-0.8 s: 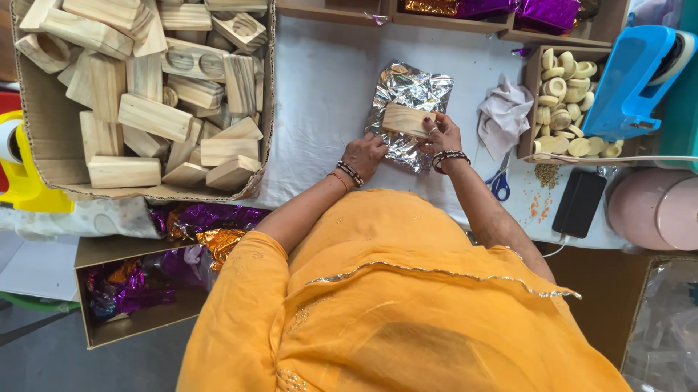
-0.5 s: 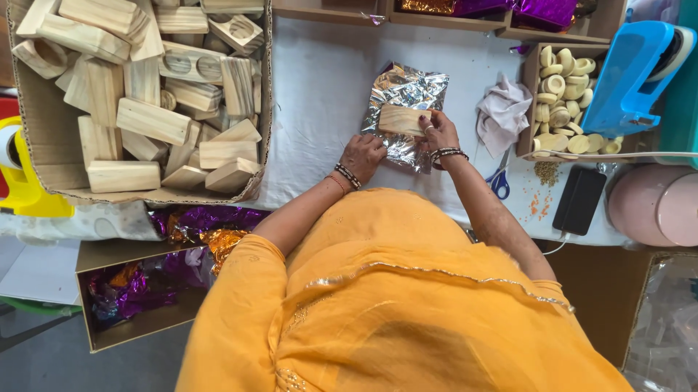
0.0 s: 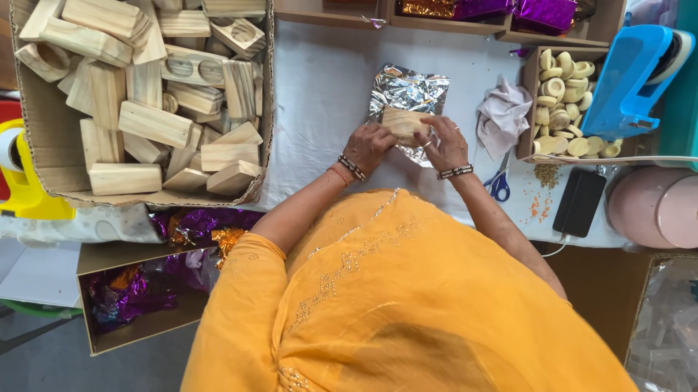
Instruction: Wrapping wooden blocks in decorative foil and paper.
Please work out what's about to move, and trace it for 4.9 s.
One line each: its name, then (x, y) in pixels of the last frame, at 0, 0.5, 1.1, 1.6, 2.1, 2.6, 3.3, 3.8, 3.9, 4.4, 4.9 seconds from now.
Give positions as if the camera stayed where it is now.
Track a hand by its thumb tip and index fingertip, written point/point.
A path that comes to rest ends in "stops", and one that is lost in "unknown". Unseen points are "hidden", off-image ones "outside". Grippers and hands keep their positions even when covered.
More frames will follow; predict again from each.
left hand: (390, 144)/(394, 141) (393, 118)/(395, 120) (396, 105)/(398, 96) (400, 133)/(410, 120) (404, 132)/(409, 118) (397, 86)/(412, 53) (411, 96)/(413, 99) (406, 122)/(406, 124) (406, 124)/(404, 125) (399, 131)/(404, 126) (398, 131)/(402, 127)
right hand: (416, 133)/(424, 120) (422, 136)/(428, 120) (433, 123)/(439, 120) (445, 116)/(449, 113) (417, 138)/(414, 118) (416, 142)/(412, 120) (417, 141)/(413, 120) (417, 140)/(414, 124) (416, 141)/(415, 126) (419, 141)/(419, 129) (422, 144)/(419, 130)

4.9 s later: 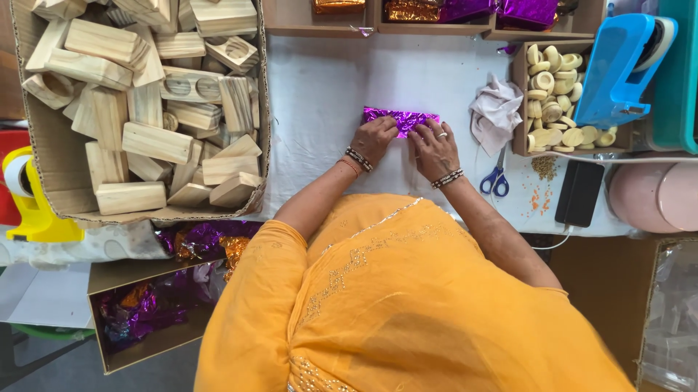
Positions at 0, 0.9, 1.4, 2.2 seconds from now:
left hand: (391, 133)/(394, 130) (387, 126)/(401, 111) (391, 141)/(392, 125) (391, 140)/(390, 125)

